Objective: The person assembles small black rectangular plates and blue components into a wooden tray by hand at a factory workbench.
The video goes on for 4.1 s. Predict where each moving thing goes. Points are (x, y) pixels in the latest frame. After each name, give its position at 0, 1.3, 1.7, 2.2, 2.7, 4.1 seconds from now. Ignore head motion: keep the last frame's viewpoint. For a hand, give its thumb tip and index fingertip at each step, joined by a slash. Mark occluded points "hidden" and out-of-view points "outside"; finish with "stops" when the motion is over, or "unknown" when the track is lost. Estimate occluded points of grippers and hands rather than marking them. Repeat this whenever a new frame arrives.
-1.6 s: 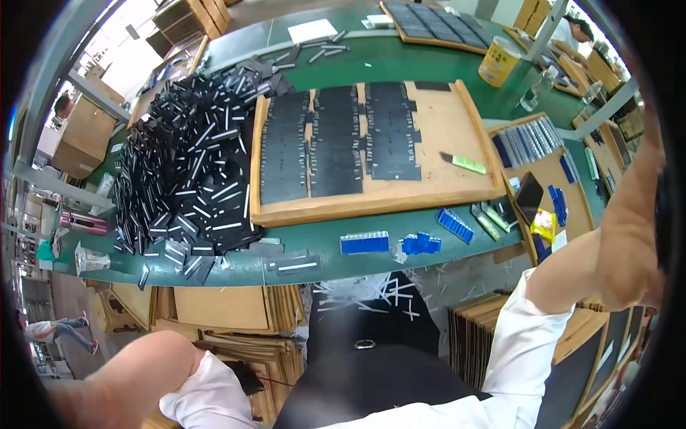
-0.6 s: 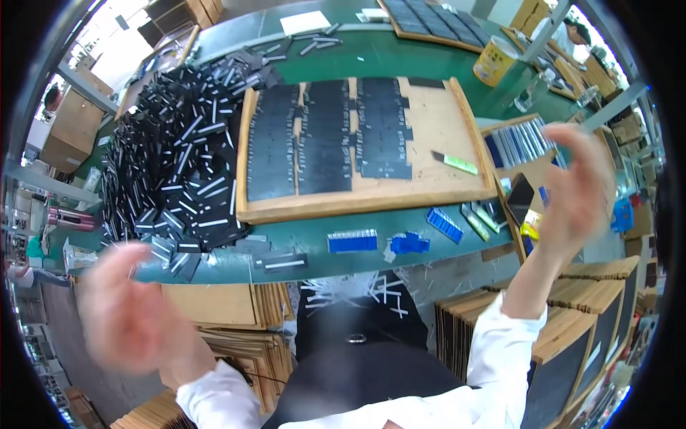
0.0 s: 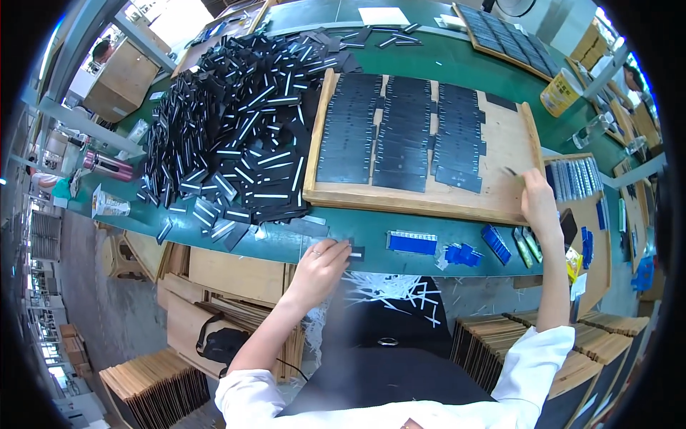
green utility knife: (517, 175) (404, 278) (436, 284) (434, 275) (426, 309) hidden
black rectangular plate: (349, 254) (373, 289) (352, 271) (361, 273) (378, 272) (385, 280)
blue solar cell strip: hidden hidden (411, 247) (411, 246) (388, 283) (384, 288)
white tape backing strip: (353, 254) (376, 287) (406, 315) hidden hidden hidden
left hand: (343, 266)/(349, 249) (368, 304)/(374, 271) (349, 282)/(344, 255) (361, 283)/(354, 256) (376, 289)/(365, 251) (379, 297)/(366, 254)
right hand: (528, 188)/(523, 178) (383, 288)/(402, 237) (420, 270)/(426, 258) (422, 261)/(427, 239) (407, 294)/(419, 279) unknown

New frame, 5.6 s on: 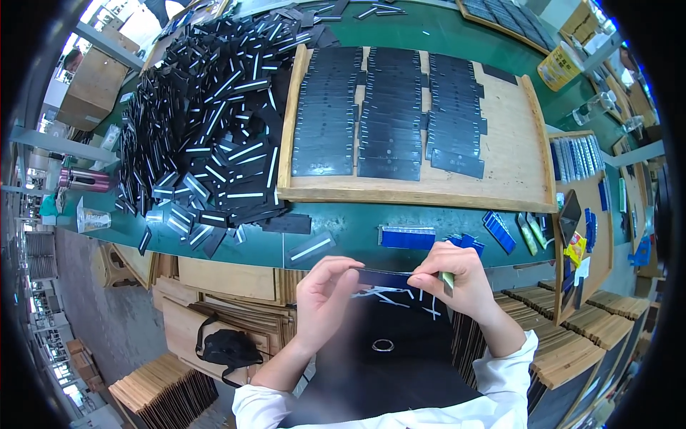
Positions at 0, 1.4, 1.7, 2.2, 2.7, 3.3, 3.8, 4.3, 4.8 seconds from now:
green utility knife: (447, 282) (446, 273) (489, 201) (503, 212) (369, 285) (393, 291) (431, 263) (434, 264) (428, 279)
black rectangular plate: (384, 275) (388, 251) (452, 173) (455, 169) stops
black rectangular plate: (311, 249) (311, 249) (316, 249) (326, 252) (339, 263) (357, 277) (350, 265) (357, 268) (366, 271)
blue solar cell strip: (384, 280) hidden hidden hidden hidden hidden (405, 240) (407, 240) (398, 261)
white tape backing strip: (311, 249) (311, 249) (317, 247) (327, 252) (341, 268) (360, 288) (363, 249) stops
left hand: (351, 272)/(358, 264) (384, 284)/(365, 235) (313, 267)/(309, 246) (314, 265)/(316, 245) (344, 281)/(347, 270) (354, 292)/(346, 257) (349, 279)/(337, 249) (355, 280)/(343, 249) (365, 285)/(348, 246)
right hand: (409, 281)/(418, 279) (430, 258)/(432, 248) (483, 191)/(487, 181) (488, 219)/(489, 197) (373, 282)/(367, 269) (375, 299)/(381, 255) (419, 256)/(422, 234) (420, 255)/(424, 232) (420, 273)/(415, 272)

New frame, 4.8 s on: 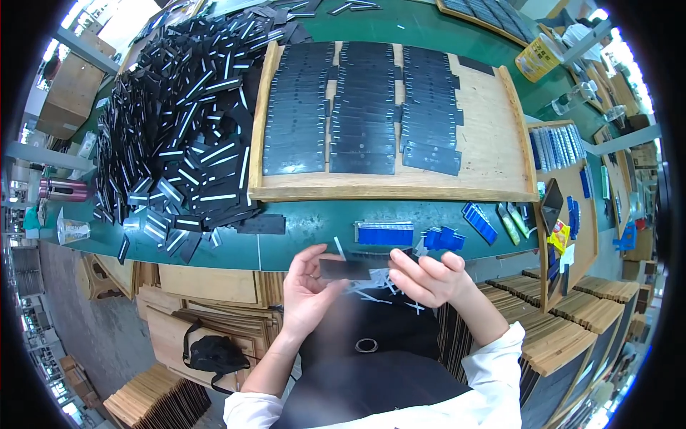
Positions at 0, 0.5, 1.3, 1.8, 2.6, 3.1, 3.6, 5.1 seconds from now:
green utility knife: (409, 274) (402, 290) (400, 291) (399, 292) (431, 270) (431, 274) (429, 261) (501, 85)
black rectangular plate: (345, 269) (352, 270) (356, 269) (356, 269) (365, 273) (367, 274) (366, 268) (471, 69)
blue solar cell strip: (377, 257) (360, 276) (356, 276) (356, 278) (365, 278) (367, 278) (365, 271) hidden
left hand: (345, 284)/(325, 245) (355, 290)/(335, 248) (355, 290)/(334, 248) (351, 291)/(330, 248) (353, 292)/(334, 252) (341, 274)/(350, 267) (373, 291)/(361, 240) (234, 231)/(212, 209)
right hand: (400, 268)/(395, 267) (381, 287)/(388, 259) (377, 287)/(386, 255) (374, 289)/(385, 257) (393, 277)/(397, 273) (396, 276)/(399, 273) (392, 267)/(396, 266) (487, 82)/(490, 72)

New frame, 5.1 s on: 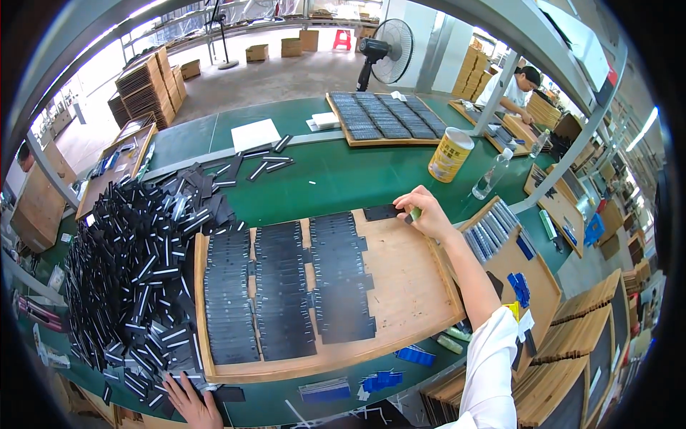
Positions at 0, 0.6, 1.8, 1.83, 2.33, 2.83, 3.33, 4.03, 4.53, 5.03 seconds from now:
green utility knife: (414, 214) (425, 238) (323, 423) (325, 423) outside (359, 402) (359, 403) (358, 417) (357, 428) outside
black rectangular plate: hidden hidden outside outside (288, 421) (293, 419) (300, 419) (304, 418) (311, 419) (309, 421)
blue solar cell strip: hidden hidden hidden hidden hidden (329, 390) (329, 392) (328, 395) (317, 424) (316, 425)
white tape backing strip: hidden hidden outside outside outside (324, 414) stops
left hand: (204, 393)/(181, 375) (216, 414)/(204, 398) outside outside/(271, 421) outside/(272, 410) (293, 428)/(277, 409) (300, 428)/(285, 408) (305, 427)/(287, 405) outside/(290, 406) outside/(289, 407)
right hand: (401, 217)/(401, 207) (409, 236)/(410, 222) outside outside outside/(318, 418) (345, 397)/(340, 388) (347, 397)/(339, 384) (352, 402)/(342, 401) (340, 428)/(332, 415) (338, 428)/(329, 416)

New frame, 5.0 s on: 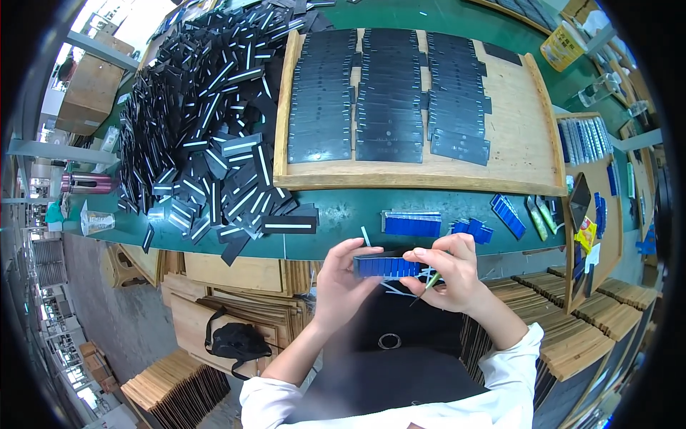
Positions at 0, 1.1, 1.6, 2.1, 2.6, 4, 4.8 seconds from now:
green utility knife: (430, 283) (431, 286) (433, 285) (435, 285) (436, 267) (459, 271) (457, 239)
black rectangular plate: (381, 261) (386, 263) (387, 263) (388, 264) (392, 272) (392, 266) (414, 231)
blue solar cell strip: (387, 267) (384, 271) (386, 270) (387, 272) (391, 278) (392, 270) (412, 235)
left hand: (380, 277)/(361, 238) (377, 282)/(357, 238) (377, 284)/(358, 238) (378, 285)/(358, 239) (383, 293)/(361, 246) (361, 268)/(361, 255) (391, 265)/(403, 235)
right hand: (410, 278)/(413, 252) (401, 282)/(421, 250) (402, 283)/(423, 251) (403, 282)/(425, 252) (398, 277)/(414, 235) (419, 273)/(422, 267) (420, 249)/(420, 247)

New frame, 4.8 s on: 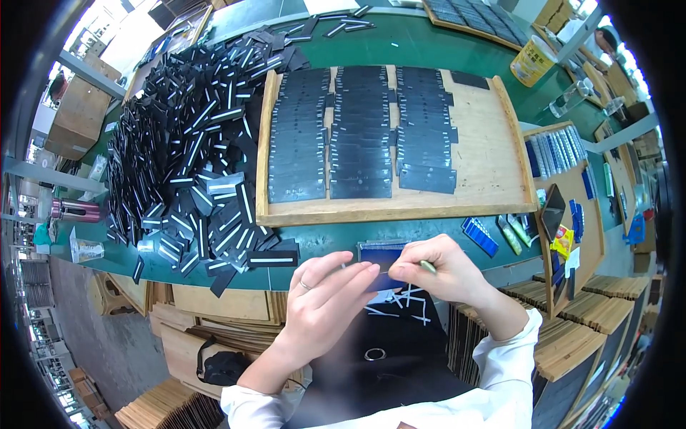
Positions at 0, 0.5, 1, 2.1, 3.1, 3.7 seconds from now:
green utility knife: (427, 267) (423, 263) (499, 105) (376, 287) (412, 284) hidden
black rectangular plate: (384, 264) (362, 261) (469, 89) stops
black rectangular plate: (272, 258) (272, 258) (273, 265) (313, 298) (327, 288) (342, 290)
white tape backing strip: (271, 260) (271, 260) (274, 265) (312, 298) (362, 271) (362, 271)
left hand: (366, 294)/(374, 268) (369, 280)/(337, 239) (269, 275)/(251, 255) (309, 310)/(317, 302) (329, 301)/(315, 276) (343, 302)/(325, 271)
right hand: (392, 278)/(392, 276) (390, 263)/(393, 253) (491, 101)/(491, 97) (374, 293)/(368, 283) (395, 276)/(400, 263) (402, 278)/(397, 270)

